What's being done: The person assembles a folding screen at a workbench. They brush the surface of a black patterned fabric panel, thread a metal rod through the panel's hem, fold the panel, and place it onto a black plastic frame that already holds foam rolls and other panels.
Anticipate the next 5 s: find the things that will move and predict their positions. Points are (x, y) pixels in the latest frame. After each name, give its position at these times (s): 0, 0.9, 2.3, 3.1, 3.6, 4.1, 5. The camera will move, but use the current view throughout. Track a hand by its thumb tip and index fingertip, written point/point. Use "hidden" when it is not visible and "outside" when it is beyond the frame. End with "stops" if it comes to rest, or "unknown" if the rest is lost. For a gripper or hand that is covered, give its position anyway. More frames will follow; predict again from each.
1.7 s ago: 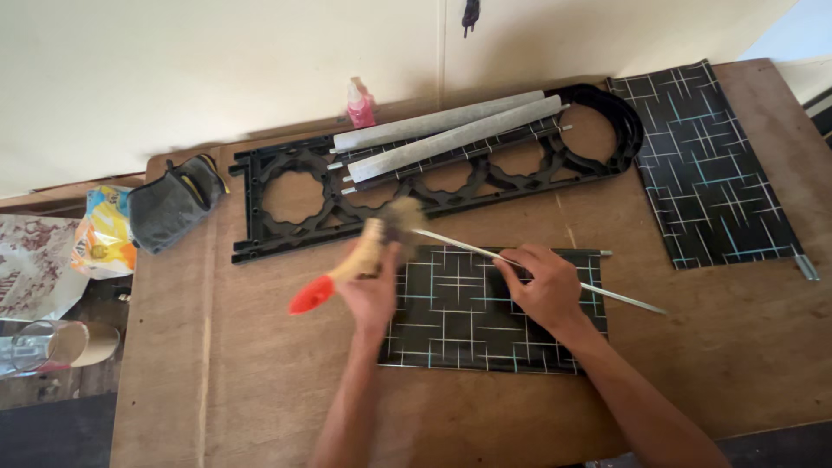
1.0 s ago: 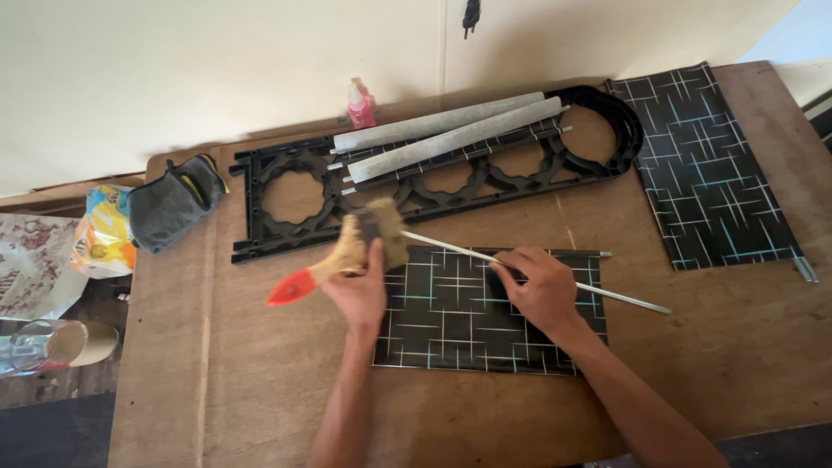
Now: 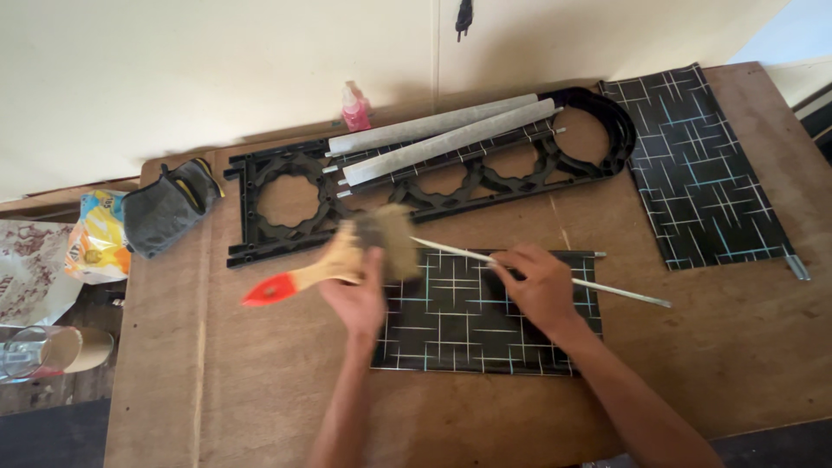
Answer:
paintbrush with red-tipped wooden handle: (341, 260) (420, 274) (432, 281) (409, 266) (403, 279) (329, 254) (272, 245)
thin metal rod: (523, 268) (524, 265) (515, 264) (512, 267) (509, 265) (509, 273) (498, 266)
left hand: (377, 250)/(351, 235) (446, 273)/(423, 251) (458, 281)/(446, 258) (434, 264)/(422, 245) (427, 268)/(413, 254) (358, 239)/(338, 233) (287, 242)/(301, 251)

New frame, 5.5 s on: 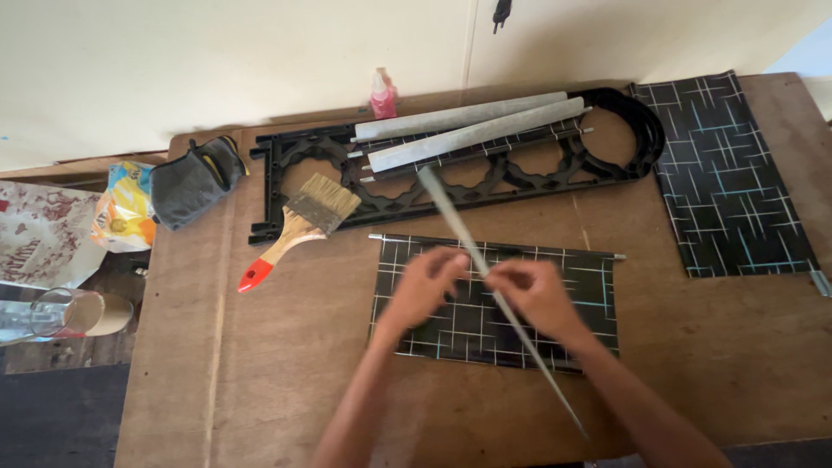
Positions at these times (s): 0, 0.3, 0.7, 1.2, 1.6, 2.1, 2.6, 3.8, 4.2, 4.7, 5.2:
thin metal rod: (494, 289) (450, 287) (435, 292) (428, 291) (426, 288) (432, 318) (417, 287) (275, 287) (278, 283) stops
black patterned fabric panel: (494, 304) (494, 304) (506, 330) (489, 252) (509, 235) (491, 244) (505, 260) (525, 283) stops
left hand: (460, 257)/(465, 257) (436, 245)/(443, 268) (423, 239)/(429, 268) (422, 242)/(427, 269) (422, 243)/(425, 270) (461, 265)/(459, 259) (456, 258)/(456, 235) (334, 275)/(332, 266) (338, 274)/(337, 265) stops
right hand: (489, 281)/(483, 279) (481, 285)/(478, 276) (493, 275)/(490, 261) (532, 238)/(536, 222) (563, 233)/(566, 217) (517, 325)/(520, 344) (499, 308)/(506, 302) (406, 264)/(405, 246) stops

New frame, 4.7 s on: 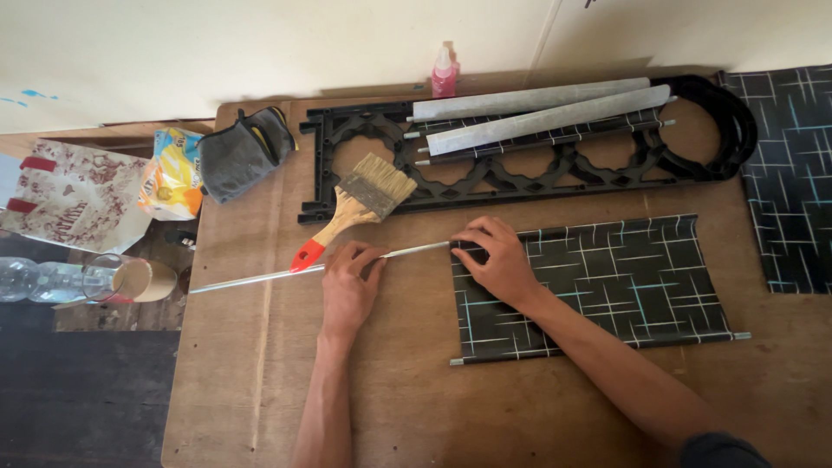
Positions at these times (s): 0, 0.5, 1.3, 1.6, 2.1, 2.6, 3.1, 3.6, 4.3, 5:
thin metal rod: (325, 266) (329, 266) (337, 262) (353, 261) (373, 261) (383, 267) (396, 266) (398, 267) (413, 261) (426, 259)
black patterned fabric panel: (588, 289) (587, 289) (593, 300) (597, 301) (598, 301) (599, 303) (600, 307) stops
left hand: (383, 262)/(385, 250) (387, 260)/(386, 251) (406, 262)/(409, 250) (417, 262)/(424, 249) (436, 262)/(443, 249) (444, 266)/(447, 248) (450, 263)/(448, 256) stops
right hand: (455, 253)/(457, 240) (457, 253)/(458, 241) (460, 255)/(462, 247) (462, 255)/(463, 244) (463, 254)/(465, 245) (463, 260)/(464, 250) (465, 263)/(467, 253) (473, 261)/(472, 250) stops

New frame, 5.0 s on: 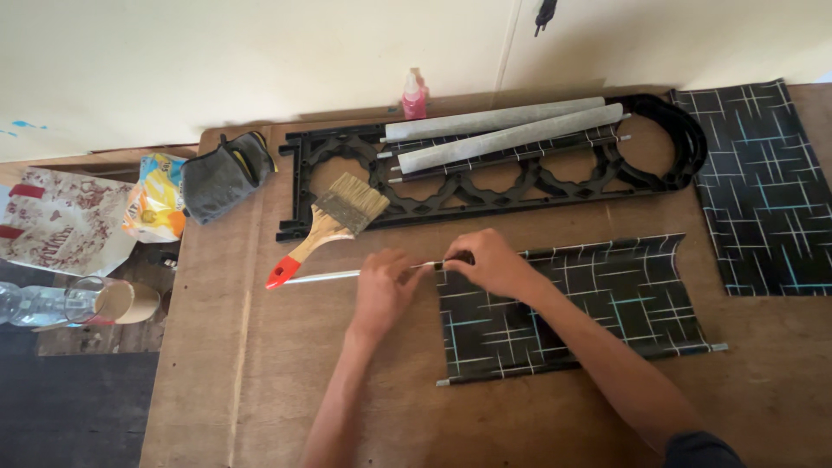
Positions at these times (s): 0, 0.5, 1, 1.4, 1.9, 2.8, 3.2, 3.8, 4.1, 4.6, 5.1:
thin metal rod: (400, 268) (417, 261) (436, 260) (445, 262) (446, 262) (436, 266) (425, 271) (424, 271) (423, 273) (424, 266) (425, 259)
black patterned fabric panel: (569, 309) (573, 308) (572, 310) (571, 309) (572, 309) (569, 310) (565, 315) (558, 312) (555, 314) (550, 317) (552, 307)
left hand: (426, 268)/(420, 261) (415, 266)/(411, 258) (419, 264)/(411, 257) (431, 269)/(425, 260) (435, 269)/(429, 260) (430, 270)/(427, 260) (406, 249)/(405, 236) (410, 244)/(419, 231) (418, 244)/(431, 233) (412, 243)/(436, 232) (425, 262)/(426, 254)
right hand: (445, 267)/(446, 257) (452, 262)/(452, 254) (452, 263)/(452, 255) (449, 265)/(450, 257) (449, 266)/(451, 257) (448, 268)/(450, 258) (445, 273)/(445, 265) (435, 275)/(437, 265) (431, 278)/(434, 268) (429, 279)/(426, 270) (435, 266)/(437, 254)

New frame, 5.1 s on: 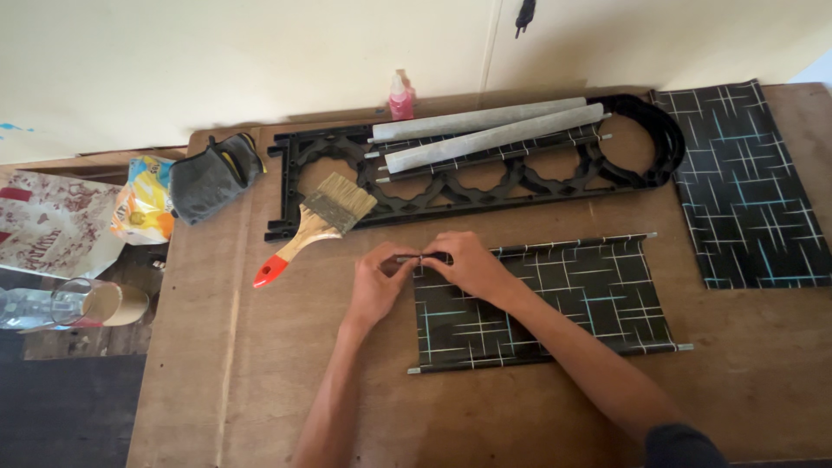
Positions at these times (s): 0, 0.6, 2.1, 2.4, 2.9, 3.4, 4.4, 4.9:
black patterned fabric panel: (538, 303) (522, 298) (518, 303) (515, 296) (515, 297) (514, 287) (511, 287) (506, 285)
left hand: (413, 261)/(414, 252) (422, 259)/(419, 249) (454, 277)/(449, 270) (453, 275)/(456, 267) (458, 281)/(454, 270) (463, 287)/(462, 280) (470, 291)/(463, 283) (482, 315)/(470, 284)
right hand: (423, 264)/(425, 253) (498, 253)/(495, 242) (506, 276)/(500, 263) (505, 277)/(501, 266) (505, 280)/(502, 262) (504, 278)/(502, 270) (499, 289)/(494, 275) (499, 289)/(493, 277)

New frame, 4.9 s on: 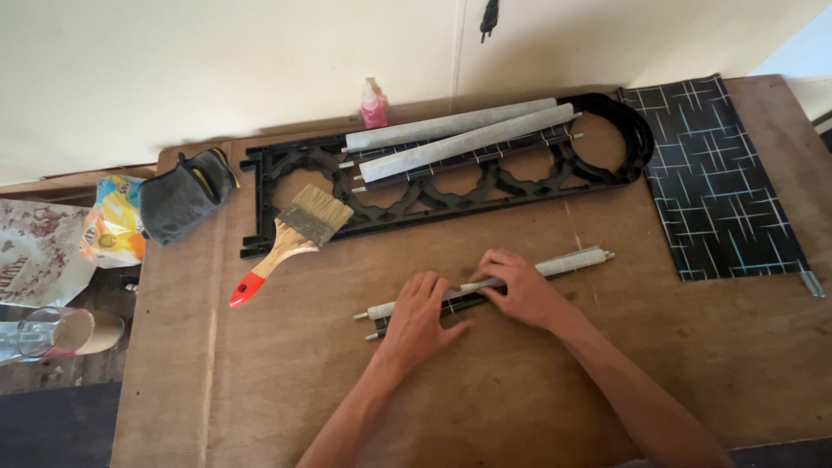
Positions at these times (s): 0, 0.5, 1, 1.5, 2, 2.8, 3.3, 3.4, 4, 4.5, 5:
black patterned fabric panel: (484, 290) (478, 283) (486, 146) (464, 131) (291, 177) stops
black patterned fabric panel: (710, 179) (710, 179) (710, 179) (710, 179) (710, 179) (494, 135) (534, 157) (534, 177) (488, 292) (507, 295) (507, 299)
left hand: (464, 320)/(451, 290) (452, 300)/(446, 286) (458, 299)/(456, 276) (456, 299)/(453, 280) (449, 301)/(445, 280) (462, 302)/(461, 283) (449, 290)/(442, 267) (444, 286)/(437, 261) (408, 284)/(383, 255) (348, 246)/(306, 216) (337, 246)/(303, 214)
right hand: (480, 293)/(474, 281) (482, 298)/(470, 277) (485, 162)/(478, 142) (469, 149)/(461, 121) (546, 140)/(558, 117) (562, 143)/(567, 139) (609, 154)/(610, 138) (591, 176)/(589, 162) (528, 230)/(519, 224) (471, 290)/(461, 260) (465, 290)/(461, 255)

